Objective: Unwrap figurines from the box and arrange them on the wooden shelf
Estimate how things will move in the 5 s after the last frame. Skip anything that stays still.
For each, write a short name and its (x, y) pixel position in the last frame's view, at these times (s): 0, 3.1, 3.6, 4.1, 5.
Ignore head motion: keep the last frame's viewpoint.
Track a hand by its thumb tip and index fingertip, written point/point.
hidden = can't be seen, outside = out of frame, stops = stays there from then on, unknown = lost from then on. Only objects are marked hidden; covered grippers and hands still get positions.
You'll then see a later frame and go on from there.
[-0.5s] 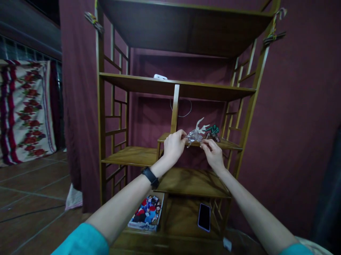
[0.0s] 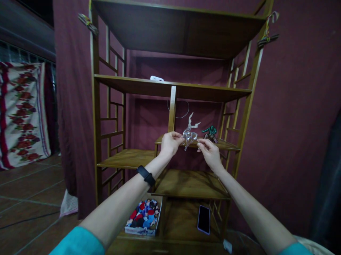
right hand: (200, 144)/(197, 141) (194, 136)/(193, 137) (196, 138)/(194, 137) (200, 138)/(196, 136) (217, 140)/(217, 138)

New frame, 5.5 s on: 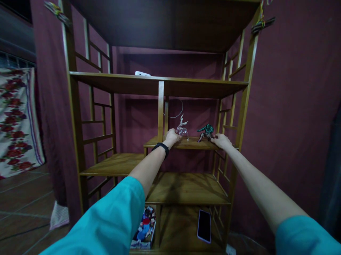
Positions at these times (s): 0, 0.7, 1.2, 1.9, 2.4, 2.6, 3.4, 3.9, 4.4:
left hand: (182, 138)/(178, 135) (182, 139)/(178, 134) (179, 141)/(181, 129) outside (118, 228)/(119, 227) (121, 219)/(121, 217) (105, 220)/(105, 217) (106, 219)/(106, 216) (108, 218)/(108, 216)
right hand: (211, 140)/(213, 139) (212, 139)/(214, 138) (224, 140)/(223, 134) outside (140, 250)/(137, 251) (142, 231)/(139, 232) (138, 226)/(135, 222) (132, 226)/(132, 218) (130, 228)/(132, 219)

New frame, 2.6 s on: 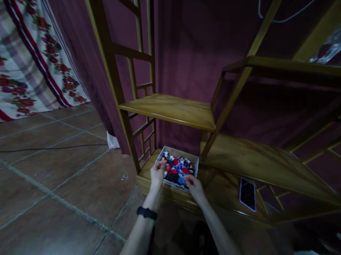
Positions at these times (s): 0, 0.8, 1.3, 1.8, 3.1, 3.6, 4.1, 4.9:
small blue and white figurine: hidden hidden hidden (170, 167) (178, 163) (179, 163) (190, 162) (193, 159)
left hand: (166, 164)/(166, 162) (149, 160)/(149, 157) (150, 159)/(149, 156) (152, 158)/(151, 156) (178, 164)/(177, 162) (176, 164)/(176, 163) (184, 177)/(187, 175) (185, 170)/(185, 167)
right hand: (186, 180)/(183, 179) (178, 171)/(175, 167) (173, 170)/(172, 163) (170, 170)/(171, 163) (179, 164)/(179, 162) (179, 166)/(178, 159) (191, 157)/(192, 158) (190, 159)/(192, 157)

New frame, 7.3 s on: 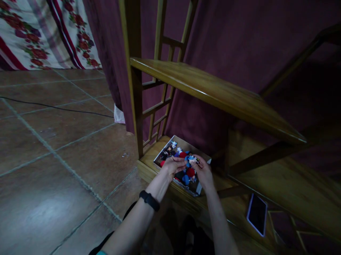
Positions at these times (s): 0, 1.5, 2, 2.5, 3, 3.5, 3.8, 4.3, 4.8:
small blue and white figurine: (193, 159) (191, 160) (190, 161) (189, 163) (188, 158) stops

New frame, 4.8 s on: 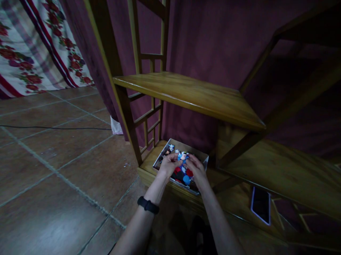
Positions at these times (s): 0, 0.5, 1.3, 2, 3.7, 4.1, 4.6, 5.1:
right hand: (187, 161)/(187, 154) (188, 159)/(187, 155) (188, 162)/(187, 156) (186, 163)/(184, 158) (187, 167)/(186, 159) (189, 165)/(188, 161) (189, 163)/(189, 159) (188, 161)/(186, 159)

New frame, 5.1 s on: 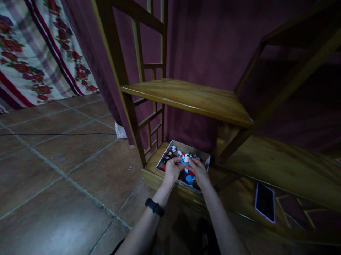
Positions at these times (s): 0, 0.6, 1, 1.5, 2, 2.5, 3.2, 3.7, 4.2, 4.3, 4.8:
round blue figurine base: (185, 164) (186, 163) (186, 162) (186, 165) (185, 164) (185, 165) (184, 156) (186, 162) stops
left hand: (188, 165)/(186, 160) (189, 165)/(185, 157) (186, 161)/(184, 156) (184, 159)/(184, 159) (183, 162)/(182, 161) (183, 163)/(181, 162) (185, 160)/(181, 153) (183, 161)/(181, 158) stops

